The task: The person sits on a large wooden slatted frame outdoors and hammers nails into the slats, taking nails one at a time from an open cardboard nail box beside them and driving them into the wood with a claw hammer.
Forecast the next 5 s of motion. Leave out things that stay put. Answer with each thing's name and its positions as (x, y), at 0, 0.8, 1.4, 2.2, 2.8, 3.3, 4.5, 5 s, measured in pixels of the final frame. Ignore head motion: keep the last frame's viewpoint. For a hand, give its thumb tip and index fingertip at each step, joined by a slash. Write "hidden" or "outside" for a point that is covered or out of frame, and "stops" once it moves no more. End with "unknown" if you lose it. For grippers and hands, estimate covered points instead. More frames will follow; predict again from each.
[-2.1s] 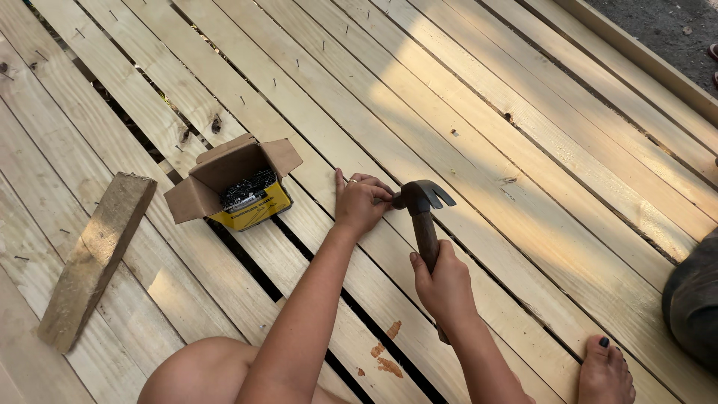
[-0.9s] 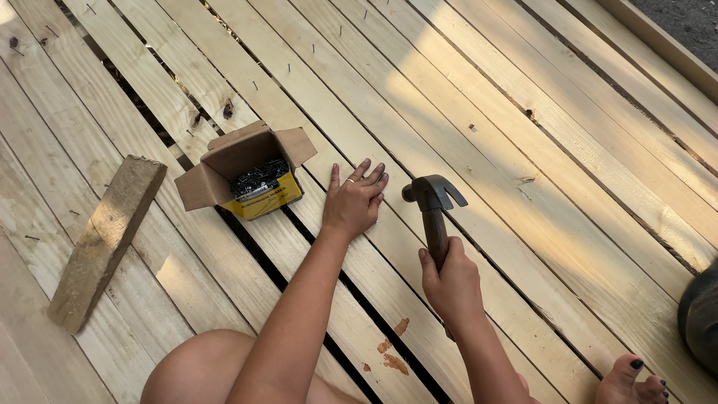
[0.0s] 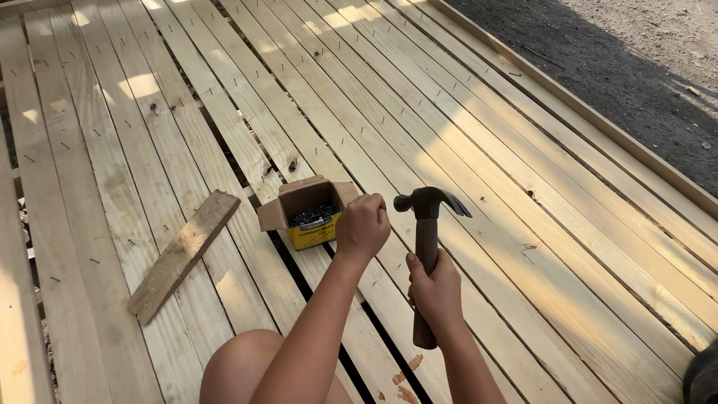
claw hammer with wooden handle: (426, 241) (358, 231) (406, 237) (409, 247) (481, 271) (520, 305) (510, 304) (513, 304)
small steel nail: hidden hidden hidden hidden (394, 215) (434, 225) (437, 234) (439, 236)
left hand: (375, 212)/(380, 214) (340, 215)/(336, 213) (328, 204)/(333, 198) (325, 204)/(320, 190) (397, 216)/(399, 209) (436, 223)/(439, 219) (436, 233)/(434, 235) (439, 234)/(436, 236)
right hand: (407, 253)/(417, 265) (341, 242)/(349, 253) (385, 246)/(391, 258) (387, 257)/(391, 268) (460, 274)/(461, 284) (495, 306)/(500, 314) (487, 308)/(493, 317) (490, 309)/(495, 318)

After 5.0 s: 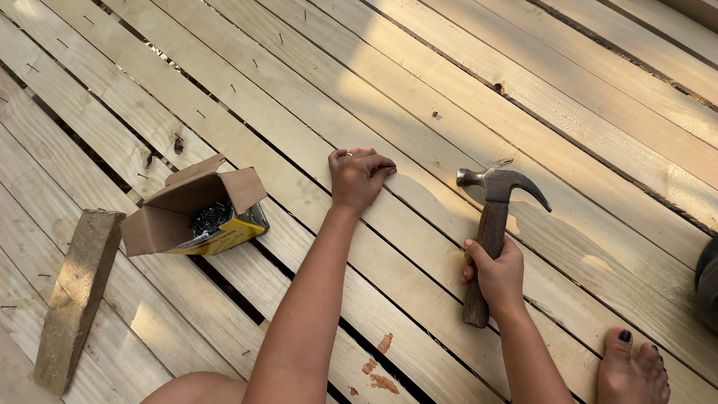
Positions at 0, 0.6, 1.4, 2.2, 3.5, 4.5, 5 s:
claw hammer with wooden handle: (492, 228) (495, 227) (434, 199) (436, 194) (326, 229) (467, 198) (493, 178)
small steel nail: hidden hidden hidden hidden hidden (362, 163) (400, 137)
left hand: (393, 167)/(391, 171) (400, 172)/(394, 172) (403, 173)/(396, 173) (374, 170)/(393, 155) (252, 189)/(253, 192) (362, 164)/(364, 154) (400, 136)/(397, 134)
right hand: (467, 240)/(475, 248) (470, 240)/(478, 248) (425, 215)/(443, 217) (426, 212)/(443, 213) (310, 243)/(322, 254) (450, 198)/(446, 214) (467, 191)/(481, 194)

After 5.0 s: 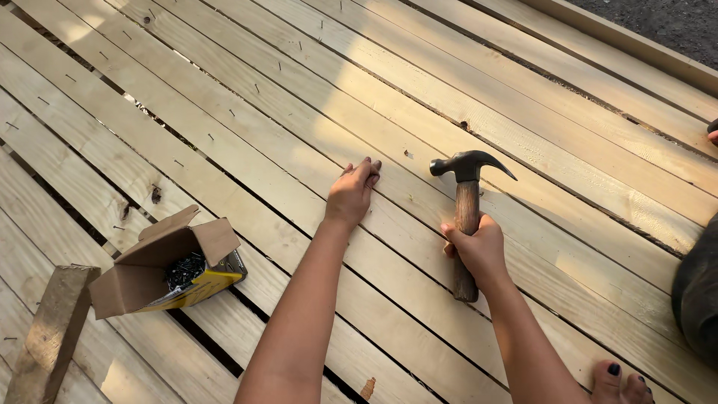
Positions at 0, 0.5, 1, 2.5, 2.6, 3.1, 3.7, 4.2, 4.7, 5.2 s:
claw hammer with wooden handle: (468, 209) (449, 190) (450, 192) (449, 199) (445, 204) (440, 210) (431, 214) (433, 210) (315, 255) (339, 269)
small steel nail: (377, 173) (373, 192) (388, 186) (398, 185) (398, 185) (398, 186) (398, 187) (398, 187) hidden hidden
left hand: (377, 171)/(374, 170) (367, 190)/(367, 190) (386, 187)/(383, 187) (397, 189)/(406, 166) (398, 189)/(405, 163) (398, 190)/(402, 157) (370, 180)/(372, 136) (367, 179)/(378, 144) (214, 246)/(221, 244) (221, 222)/(215, 222)
right hand: (444, 223)/(458, 224) (440, 205)/(442, 202) (441, 205)/(442, 200) (438, 224)/(455, 216) (432, 232)/(450, 221) (423, 232)/(445, 223) (422, 227)/(436, 224) (422, 224)/(434, 228) (298, 269)/(310, 272) (322, 281)/(330, 286)

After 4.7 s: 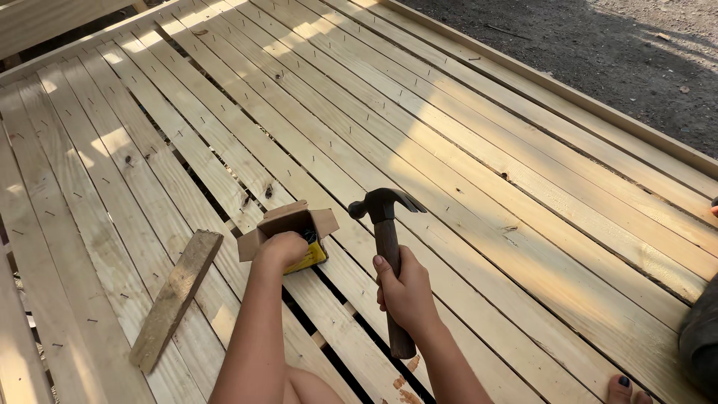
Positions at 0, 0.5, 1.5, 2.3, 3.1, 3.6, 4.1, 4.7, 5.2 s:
claw hammer with wooden handle: (387, 249) (404, 262) (604, 260) outside (650, 283) (540, 256) (478, 236) (520, 232) (515, 233)
small steel nail: hidden hidden (577, 287) hidden (614, 302) (514, 264) (440, 189) (454, 194) (465, 197)
left hand: (293, 243)/(295, 245) (304, 225)/(298, 224) (537, 247)/(533, 241) outside/(717, 289) (600, 296)/(597, 295) (512, 271)/(508, 275) (427, 197)/(427, 196) (446, 207)/(446, 201) (457, 207)/(452, 209)
right hand: (375, 256)/(380, 264) (391, 268)/(394, 277) (556, 269)/(573, 259) (700, 307)/(707, 309) (608, 293)/(623, 275) (514, 266)/(521, 252) (470, 248)/(473, 244) (502, 235)/(507, 240) (495, 239)/(504, 242)

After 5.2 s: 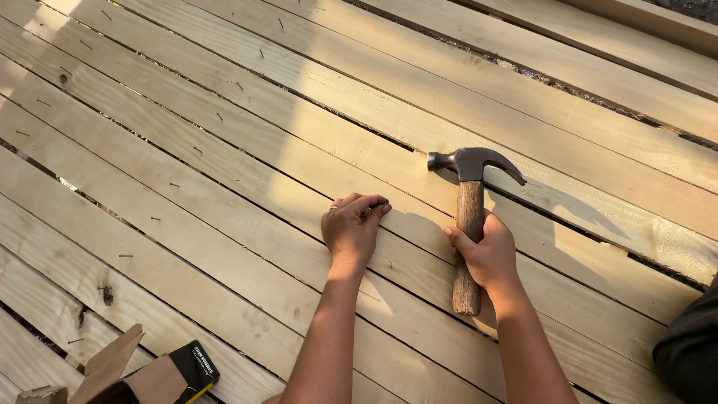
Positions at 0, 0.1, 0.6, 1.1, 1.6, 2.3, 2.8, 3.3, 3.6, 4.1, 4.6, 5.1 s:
claw hammer with wooden handle: (470, 213) (470, 214) (468, 215) (463, 229) (456, 237) (436, 241) (442, 241) (466, 236) (474, 240) (475, 242) (475, 242) (472, 221)
small steel nail: hidden hidden hidden hidden hidden hidden (371, 189) (365, 179) (402, 160) (402, 166) (407, 167) (409, 170)
left hand: (387, 203)/(383, 205) (387, 203)/(383, 206) (386, 204)/(383, 208) (391, 206)/(387, 207) (393, 207)/(392, 206) (397, 206)/(397, 207) (378, 182)/(376, 183) (369, 172)/(367, 172) (403, 152)/(400, 153) (397, 163)/(396, 163) (403, 165)/(404, 162) (404, 172)/(399, 147)
right hand: (446, 229)/(459, 226) (445, 229)/(461, 228) (443, 229)/(460, 227) (444, 244)/(457, 239) (443, 253)/(458, 249) (425, 254)/(445, 248) (430, 253)/(445, 251) (454, 241)/(455, 251) (466, 241)/(462, 252) (463, 245)/(460, 254) (463, 246)/(461, 256) (458, 230)/(463, 237)

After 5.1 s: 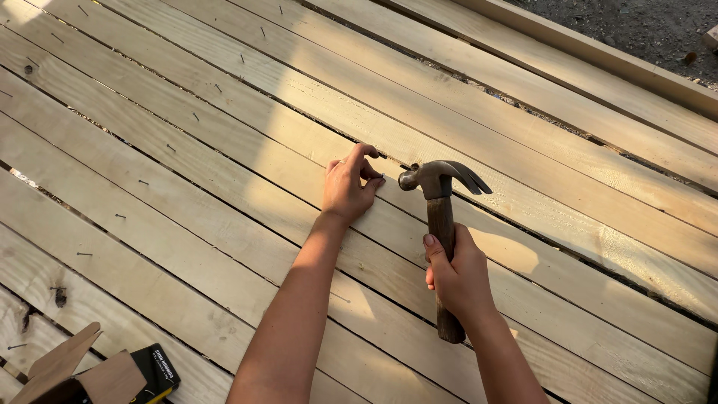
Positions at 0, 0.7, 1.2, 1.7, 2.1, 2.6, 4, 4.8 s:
claw hammer with wooden handle: (441, 228) (461, 206) (444, 198) (417, 203) (354, 233) (244, 320) (466, 211) (465, 208)
left hand: (379, 181)/(375, 156) (355, 187)/(361, 169) (355, 186)/(360, 171) (357, 187)/(363, 171) (273, 227)/(282, 219) (169, 313)/(178, 304) (392, 143)/(389, 139) (399, 149)/(398, 124)
right hand: (428, 236)/(433, 244) (445, 218)/(452, 218) (427, 214)/(436, 207) (406, 214)/(421, 220) (338, 241)/(350, 253) (224, 337)/(250, 338) (456, 211)/(452, 222) (452, 205)/(454, 218)

